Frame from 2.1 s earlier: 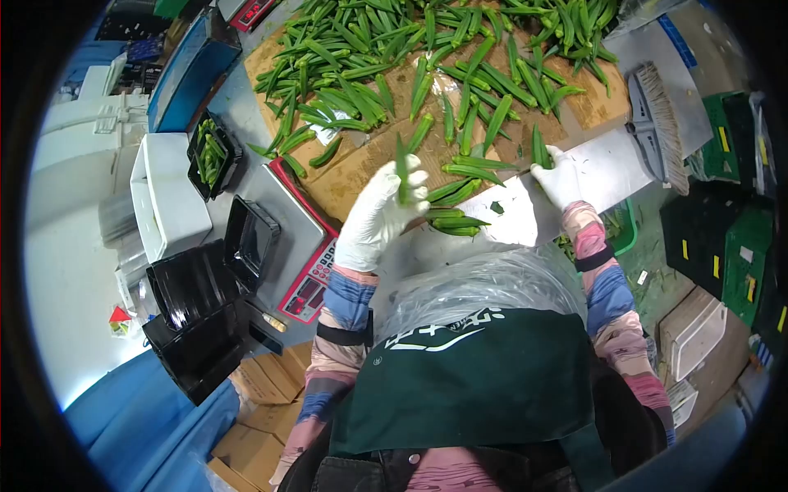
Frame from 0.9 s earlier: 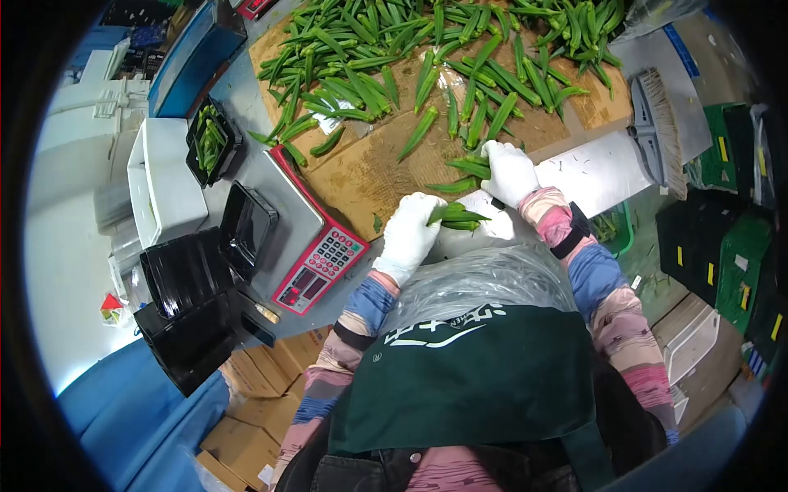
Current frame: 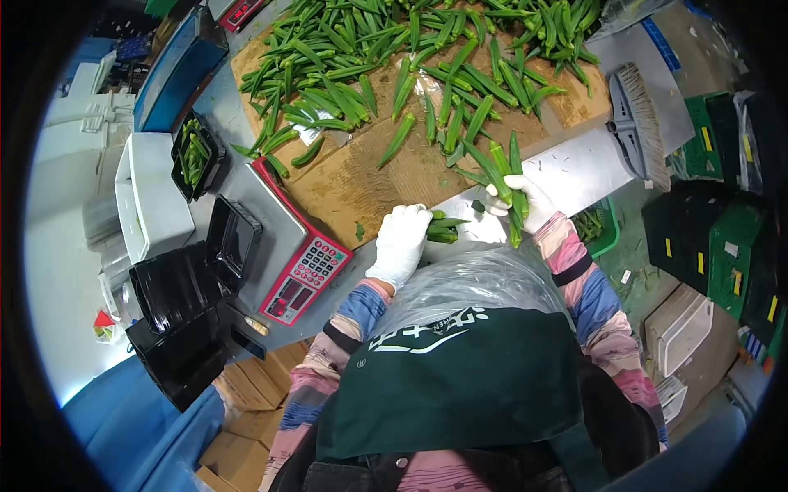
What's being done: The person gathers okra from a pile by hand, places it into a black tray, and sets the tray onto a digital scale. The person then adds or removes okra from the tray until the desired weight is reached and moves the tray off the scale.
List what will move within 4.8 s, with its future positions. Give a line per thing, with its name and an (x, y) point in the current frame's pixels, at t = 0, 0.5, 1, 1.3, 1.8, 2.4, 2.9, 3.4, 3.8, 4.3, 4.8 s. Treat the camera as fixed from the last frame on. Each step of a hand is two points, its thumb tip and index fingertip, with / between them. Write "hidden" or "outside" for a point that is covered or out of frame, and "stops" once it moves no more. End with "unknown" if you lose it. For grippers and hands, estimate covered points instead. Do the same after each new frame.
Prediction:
handful of okra: (505, 182) (588, 217) hidden hidden hidden hidden hidden hidden hidden hidden hidden
bunch of okra: (442, 228) (433, 223) (434, 224) (443, 229) (451, 245) (420, 157) (399, 127) (415, 214) (432, 249) (383, 184) (347, 196)
left hand: (423, 229)/(429, 217) (407, 220)/(413, 205) (409, 210)/(417, 196) (421, 225)/(430, 204) (437, 250)/(448, 220) (416, 161)/(412, 139) (412, 136)/(406, 122) (425, 211)/(437, 174) (440, 276)/(453, 241) (380, 203)/(382, 170) (298, 231)/(281, 201)
right hand: (508, 181)/(490, 190) (586, 234)/(585, 217) (491, 127)/(478, 112) (469, 129)/(454, 112) (475, 119)/(466, 102) (541, 96)/(558, 86) (516, 77)/(518, 68) (519, 68)/(517, 60) (519, 67)/(519, 64) (461, 152)/(453, 137) (307, 227)/(308, 213)

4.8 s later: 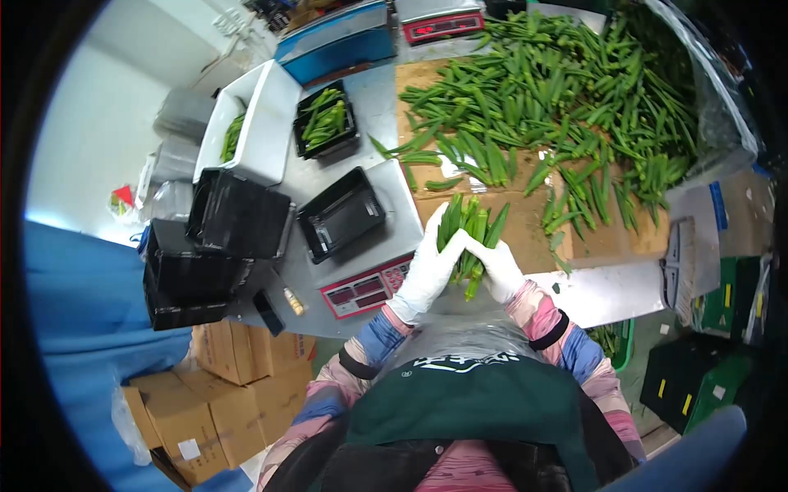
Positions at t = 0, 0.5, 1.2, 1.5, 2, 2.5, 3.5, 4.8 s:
black plastic tray: (341, 214) (341, 214) (341, 214) (341, 214) (341, 214) (341, 214) (341, 214) (306, 91)
bunch of okra: (468, 234) (352, 215) (360, 213) (360, 213) (360, 213) (360, 213) (360, 213) (313, 92)
left hand: (463, 236)/(448, 206) (329, 199)/(336, 188) (255, 251)/(263, 243) (279, 231)/(279, 223) (318, 206)/(315, 195) (325, 208)/(324, 203) (267, 232)/(268, 224) (284, 114)/(288, 113)
right hand: (465, 238)/(461, 228) (347, 210)/(350, 209) (500, 271)/(491, 267) (472, 268)/(464, 264) (474, 276)/(465, 271) (477, 276)/(468, 271) (480, 274)/(472, 271) (488, 272)/(483, 272)

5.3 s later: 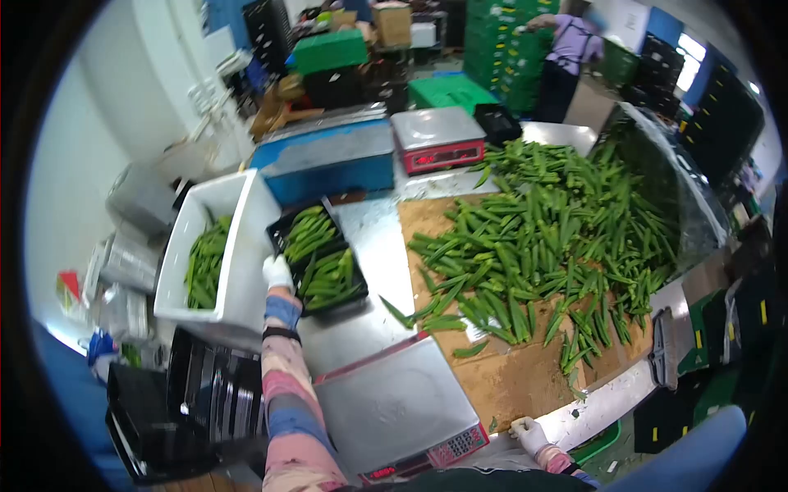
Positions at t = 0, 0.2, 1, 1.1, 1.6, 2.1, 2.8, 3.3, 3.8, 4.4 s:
black plastic tray: hidden hidden hidden hidden (374, 401) (386, 413) stops
left hand: (282, 253)/(283, 254) (275, 253)/(263, 255) (212, 390)/(214, 390) (205, 386)/(213, 393) (378, 435)/(374, 433) (478, 465)/(478, 453) (528, 462)/(528, 450) (528, 451)/(530, 440) (527, 451)/(529, 441) (559, 441)/(557, 432)
right hand: (513, 425)/(512, 426) (515, 422)/(514, 425) (509, 419)/(506, 421) (511, 421)/(506, 423) (511, 422)/(507, 424) (553, 359)/(551, 355) (554, 328)/(560, 329) (634, 411)/(635, 413) (595, 419)/(615, 409) (609, 397)/(610, 396)

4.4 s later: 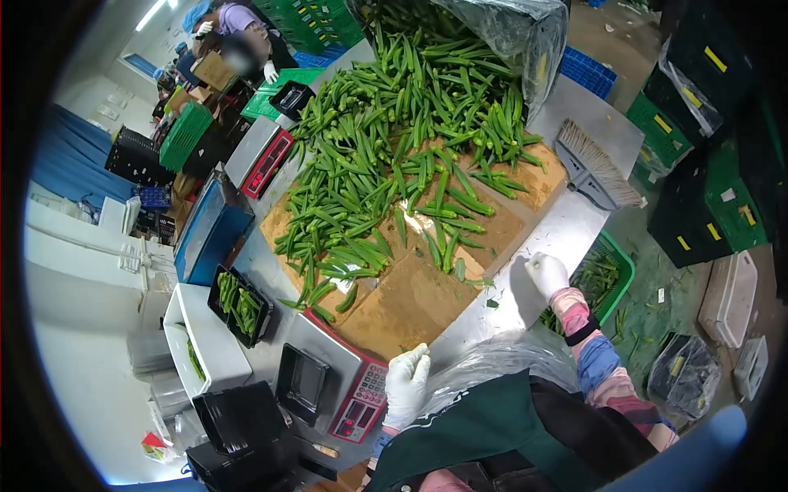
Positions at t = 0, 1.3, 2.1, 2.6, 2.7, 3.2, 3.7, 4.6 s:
bunch of okra: hidden hidden (444, 306) (444, 306) (444, 306) (438, 303) (406, 283) (414, 271)
left hand: (427, 359)/(424, 349) (361, 224)/(348, 194) (486, 306)/(489, 281) (397, 304)/(401, 302) (394, 305)/(398, 303) (433, 299)/(437, 293) (419, 271)/(423, 276) (433, 261)/(427, 266)
right hand: (525, 267)/(531, 263) (378, 207)/(370, 178) (516, 258)/(511, 236) (544, 247)/(540, 231) (529, 257)/(523, 243) (506, 281)/(500, 276) (490, 257)/(496, 261) (462, 246)/(475, 235)

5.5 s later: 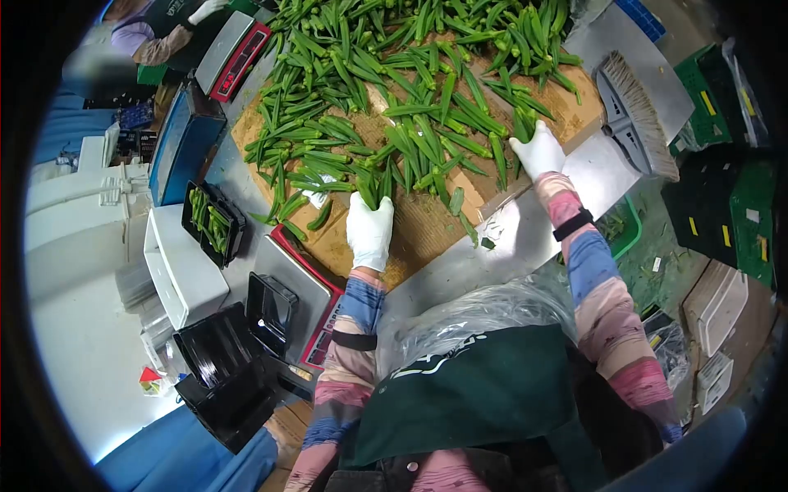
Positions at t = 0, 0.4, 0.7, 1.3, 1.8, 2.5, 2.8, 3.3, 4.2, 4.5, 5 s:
black plastic tray: (271, 315) (271, 315) (271, 315) (271, 315) (271, 315) (271, 315) (271, 315) (271, 315) (221, 241) (209, 231) (209, 245)
bunch of okra: (373, 187) (402, 181) (439, 174) (415, 159) (438, 243) (303, 301) (268, 317) (268, 318) (215, 250) (204, 239) (209, 246)
left hand: (385, 198)/(372, 197) (418, 191)/(407, 184) (445, 186)/(431, 179) (440, 189)/(436, 177) (394, 255)/(419, 237) (248, 320)/(270, 299) (233, 323)/(244, 305) (238, 367)/(246, 354) (219, 278)/(223, 280) (209, 262)/(209, 261) (171, 366)/(163, 365)
right hand: (516, 138)/(537, 122) (503, 157)/(521, 137) (499, 159)/(511, 137) (502, 200)/(495, 190) (464, 232)/(446, 232) (299, 302)/(296, 302) (266, 324)/(268, 321) (422, 270)/(418, 274) (424, 264)/(419, 275) stops

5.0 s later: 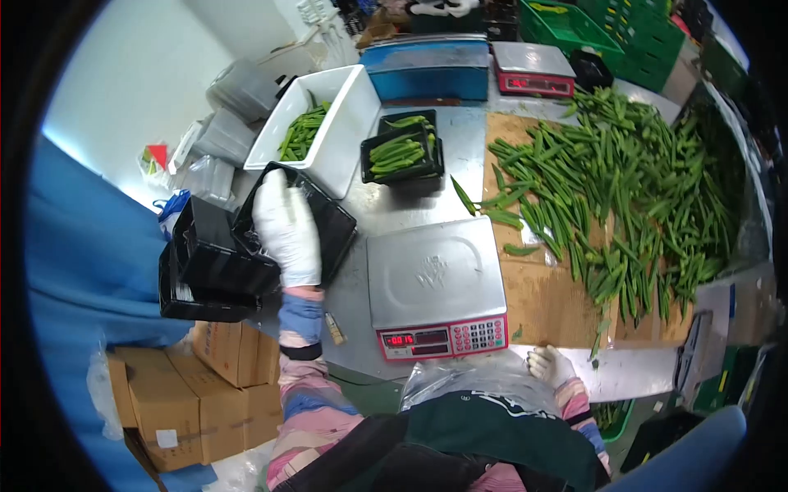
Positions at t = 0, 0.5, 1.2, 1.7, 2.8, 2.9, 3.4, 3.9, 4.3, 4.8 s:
handful of okra: hidden hidden hidden hidden (625, 228) (612, 214) (598, 260) (620, 266) (602, 253) (605, 275)
handful of okra: hidden hidden hidden hidden (657, 270) (660, 269) (655, 271) (636, 270) (629, 291) (626, 293)
left hand: (292, 188)/(278, 173) (246, 205)/(245, 203) (428, 276)/(423, 260) (622, 246)/(614, 240) (633, 238)/(624, 234) (623, 229)/(615, 229) (602, 271)/(594, 252) (622, 276)/(618, 264) (607, 262)/(600, 248) (601, 280)/(601, 267)
right hand: (550, 345)/(535, 350) (544, 345)/(531, 348) (641, 395)/(657, 390) (645, 295)/(651, 291) (652, 279)/(658, 274) (656, 277)/(658, 275) (651, 278)/(651, 274) (632, 282)/(642, 271) (625, 304)/(639, 291) (621, 304)/(634, 292)

